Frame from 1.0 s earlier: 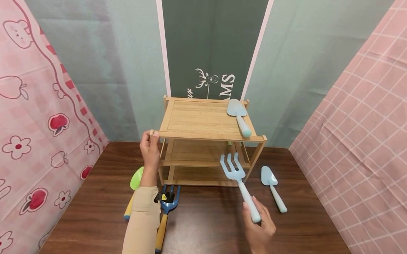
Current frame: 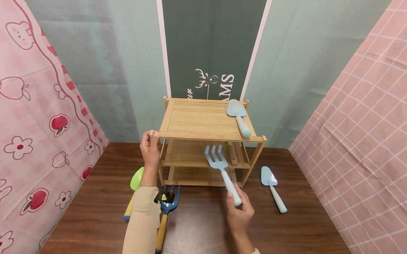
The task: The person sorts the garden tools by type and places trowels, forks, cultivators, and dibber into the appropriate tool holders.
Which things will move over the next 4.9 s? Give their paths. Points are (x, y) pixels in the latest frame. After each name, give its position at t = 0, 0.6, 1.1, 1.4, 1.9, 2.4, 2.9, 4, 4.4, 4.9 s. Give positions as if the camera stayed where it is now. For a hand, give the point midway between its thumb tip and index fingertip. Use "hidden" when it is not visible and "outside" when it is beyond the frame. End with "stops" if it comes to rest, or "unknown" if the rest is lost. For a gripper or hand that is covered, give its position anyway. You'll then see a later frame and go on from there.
light blue garden fork: (225, 174) (219, 163) (217, 156) (216, 152) (213, 150) (210, 148) (207, 148) (205, 152) stops
right hand: (237, 192) (231, 179) (229, 169) (228, 164) (220, 157) (214, 157) (209, 160) (207, 166) (207, 167) (212, 171)

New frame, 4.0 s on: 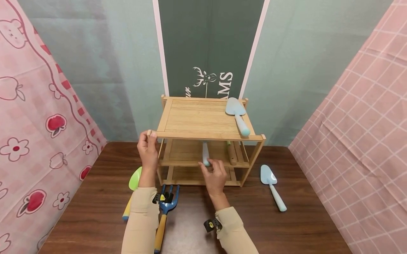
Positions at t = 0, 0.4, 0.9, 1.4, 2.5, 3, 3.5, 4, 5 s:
right hand: (207, 163) (208, 164) (212, 167) (215, 186) (242, 204) (257, 207) (272, 207) (286, 203) (288, 204)

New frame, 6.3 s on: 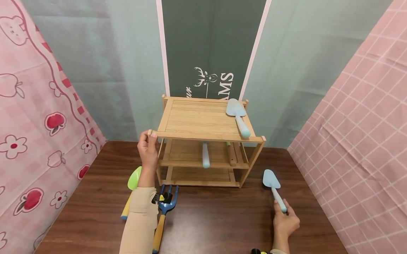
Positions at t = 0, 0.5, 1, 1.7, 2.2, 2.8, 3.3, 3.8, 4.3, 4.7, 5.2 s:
light blue trowel: (274, 190) (275, 187) (277, 182) (281, 171) (288, 164) (289, 154) (280, 144) (263, 137) (249, 131) (238, 128) (227, 124)
right hand: (287, 202) (289, 200) (294, 196) (300, 188) (309, 182) (314, 173) (306, 163) (287, 153) (270, 145) (258, 141) (244, 134)

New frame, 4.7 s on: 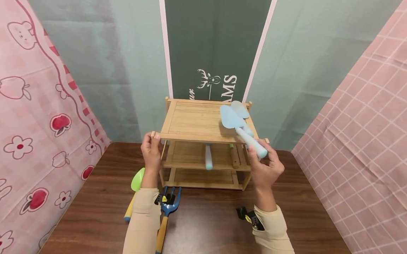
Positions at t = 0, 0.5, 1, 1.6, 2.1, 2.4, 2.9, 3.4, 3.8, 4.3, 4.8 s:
light blue trowel: (240, 131) (229, 126) (220, 123) (220, 120) (214, 118) stops
right hand: (261, 144) (246, 136) (231, 129) (227, 122) (219, 124) (215, 128) (214, 129) (217, 136) (222, 144) (235, 151) (251, 154)

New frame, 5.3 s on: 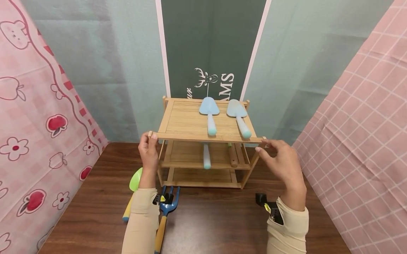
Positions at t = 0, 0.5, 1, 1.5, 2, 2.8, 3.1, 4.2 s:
left hand: (158, 135) (158, 135) (157, 135) (158, 135) (157, 134) (156, 149) (157, 159) (164, 194)
right hand: (265, 146) (268, 135) (264, 136) stops

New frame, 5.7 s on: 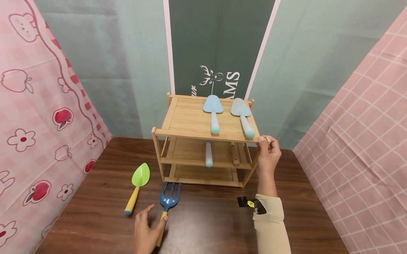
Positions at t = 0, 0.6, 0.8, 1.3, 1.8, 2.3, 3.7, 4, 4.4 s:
dark blue garden fork with yellow handle: (165, 212) (166, 211) (165, 211) (165, 211) (162, 210) (159, 207) (158, 201) (157, 198) (159, 193)
left hand: (162, 214) (166, 225) (166, 227) (164, 232) (159, 228) (155, 222) (155, 222) (155, 220) (157, 215)

